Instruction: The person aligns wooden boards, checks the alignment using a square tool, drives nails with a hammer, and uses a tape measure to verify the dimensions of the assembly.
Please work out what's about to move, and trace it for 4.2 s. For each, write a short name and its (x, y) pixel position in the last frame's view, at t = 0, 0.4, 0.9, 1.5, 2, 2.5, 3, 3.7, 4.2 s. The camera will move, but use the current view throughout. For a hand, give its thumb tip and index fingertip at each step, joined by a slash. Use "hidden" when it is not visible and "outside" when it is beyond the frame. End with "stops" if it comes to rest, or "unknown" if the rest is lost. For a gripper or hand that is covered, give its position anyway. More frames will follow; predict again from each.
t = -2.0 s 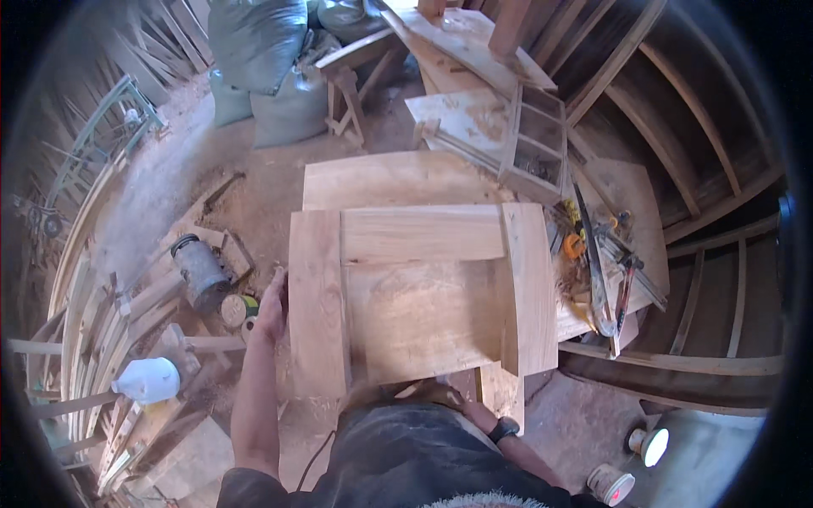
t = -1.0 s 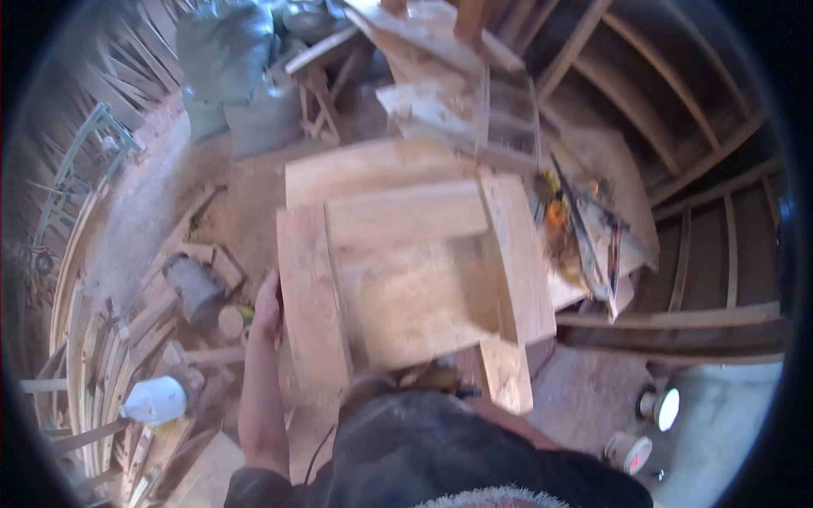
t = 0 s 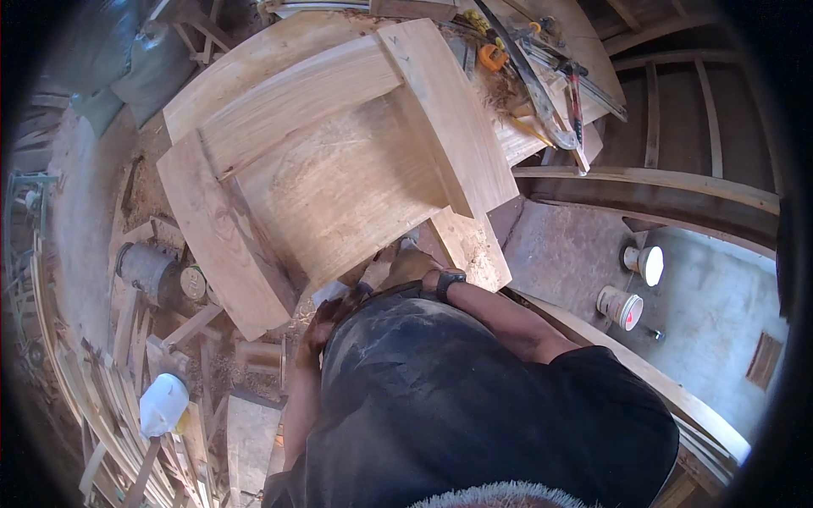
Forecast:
orange tape measure: (492, 57) (492, 57) (492, 57) (492, 57) (488, 59) (486, 60) (392, 147) (333, 166) (306, 171)
left hand: (343, 315)/(342, 301) (336, 309)/(342, 297) (308, 329)/(306, 316) (316, 331)/(318, 325) (311, 339)/(311, 338) (347, 318)/(345, 300) (353, 188)/(354, 163) (309, 182)/(303, 169) (286, 177)/(283, 162)
right hand: (410, 285)/(420, 280) (416, 292)/(418, 291) (469, 317)/(457, 313) (525, 98)/(521, 93) (473, 66)/(473, 40) (476, 59)/(478, 41) (416, 119)/(388, 107) (332, 163)/(315, 137) (304, 177)/(282, 161)

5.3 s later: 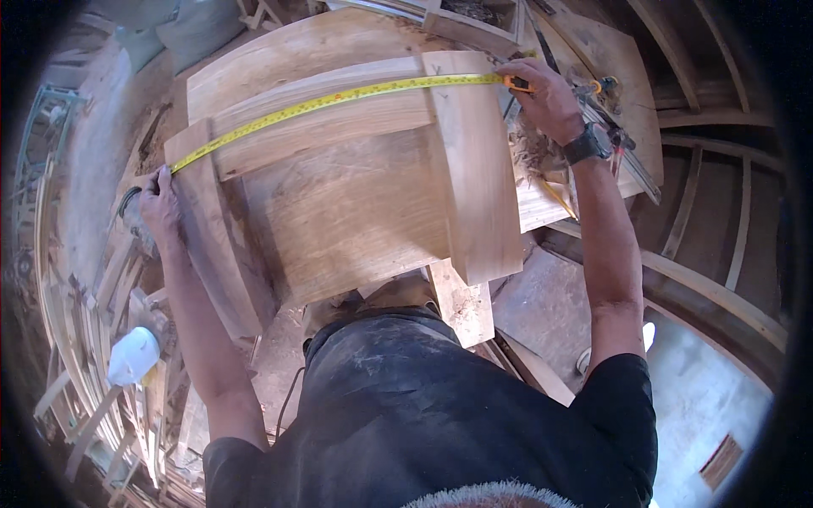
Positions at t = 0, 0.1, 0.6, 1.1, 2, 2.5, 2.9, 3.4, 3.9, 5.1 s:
orange tape measure: (518, 83) (521, 83) (523, 85) (523, 85) (539, 85) (539, 83) (541, 82) (542, 81) (542, 81) (555, 103)
left hand: (164, 162)/(166, 164) (164, 163)/(165, 169) (159, 166)/(165, 174) (157, 167)/(164, 187) (157, 173)/(158, 174) (155, 171)/(161, 178) (157, 169)/(164, 182) (156, 168)/(164, 187) (157, 167)/(164, 183) (183, 149)/(187, 162)
right hand: (517, 84)/(504, 67) (518, 85)/(504, 67) (520, 87)/(506, 67) (519, 88)/(507, 69) (533, 87)/(523, 70) (533, 89)/(521, 67) (533, 88)/(522, 69) (534, 86)/(523, 67) (535, 87)/(522, 67) (543, 95)/(547, 80)

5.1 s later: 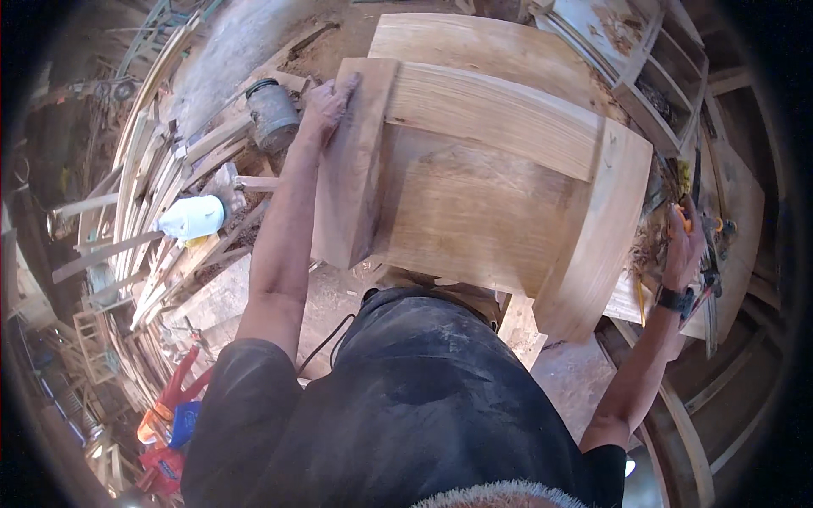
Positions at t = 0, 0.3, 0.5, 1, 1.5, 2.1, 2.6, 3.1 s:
orange tape measure: (681, 218) (668, 223) hidden hidden hidden (659, 239) stops
left hand: (355, 72)/(349, 85) (375, 78)/(371, 78) (374, 78)/(378, 77) (381, 77)/(386, 76) (366, 71)/(396, 82) (337, 192)/(344, 195) (369, 288)/(372, 285) (360, 302)/(363, 299)
right hand: (675, 206)/(683, 193) (661, 208)/(669, 199) (663, 179)/(669, 169) (638, 156)/(648, 149) (646, 165)/(671, 155) (619, 185)/(653, 175) (625, 176)/(653, 167) (620, 164)/(648, 148)

